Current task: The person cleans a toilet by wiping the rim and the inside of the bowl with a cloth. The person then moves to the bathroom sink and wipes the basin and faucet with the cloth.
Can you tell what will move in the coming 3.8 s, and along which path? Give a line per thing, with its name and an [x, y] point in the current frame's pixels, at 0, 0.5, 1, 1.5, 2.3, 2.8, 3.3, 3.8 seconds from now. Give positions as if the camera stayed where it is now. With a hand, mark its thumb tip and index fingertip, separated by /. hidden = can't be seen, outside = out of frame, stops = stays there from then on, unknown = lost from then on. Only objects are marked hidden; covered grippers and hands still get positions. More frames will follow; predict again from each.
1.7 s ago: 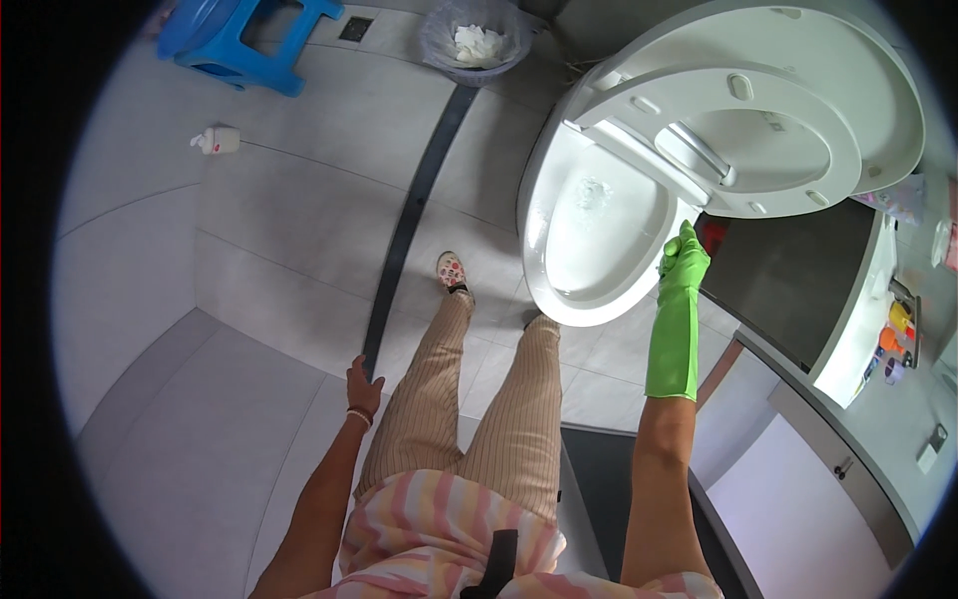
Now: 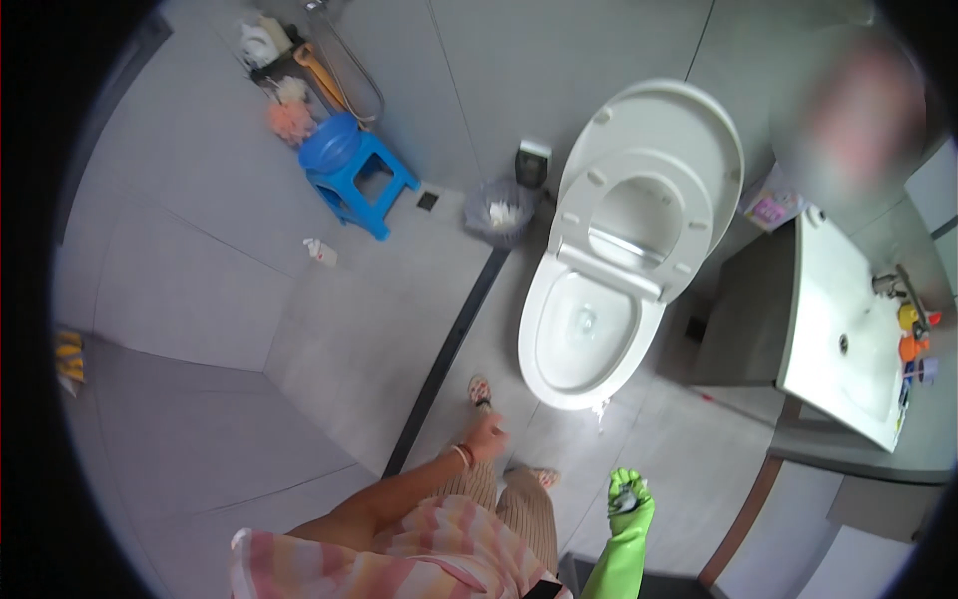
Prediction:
gray cleaning cloth: [624, 500] [618, 484] [588, 442] [569, 428] [555, 359] [678, 366] [806, 323] [852, 290]
left hand: [502, 437]/[498, 423] [625, 490]/[622, 482] [601, 434]/[594, 426] [579, 413]/[572, 411] [572, 350]/[561, 338] [692, 343]/[683, 340] [820, 306]/[813, 307] [862, 285]/[855, 285]
right hand: [637, 482]/[636, 473] [643, 472]/[622, 467] [600, 422]/[587, 414] [601, 421]/[600, 415] [667, 514]/[661, 503] [712, 531]/[707, 524] [719, 527]/[715, 521] [798, 479]/[792, 474]

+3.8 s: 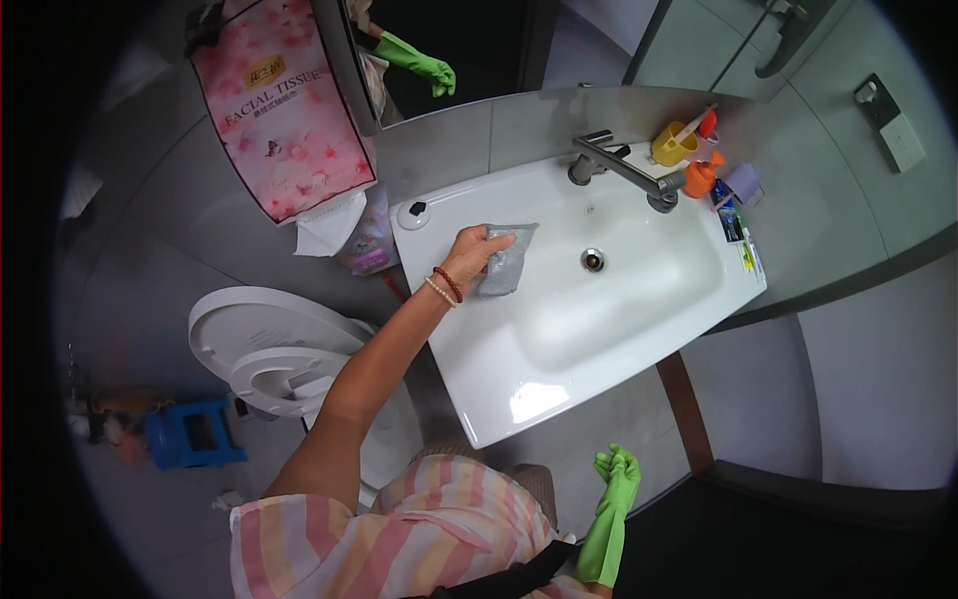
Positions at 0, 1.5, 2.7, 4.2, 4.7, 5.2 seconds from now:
gray cleaning cloth: [504, 258] [565, 196] [507, 281] [462, 255] [540, 385] [578, 223]
left hand: [514, 239]/[510, 243] [452, 316]/[407, 298] [450, 310]/[406, 297] [416, 308]/[391, 300] [374, 359]/[367, 354] [416, 494]/[414, 498]
right hand: [623, 452]/[615, 448] [586, 187]/[580, 184] [511, 280]/[510, 276] [454, 276]/[446, 257] [551, 404]/[529, 397] [584, 244]/[578, 226]

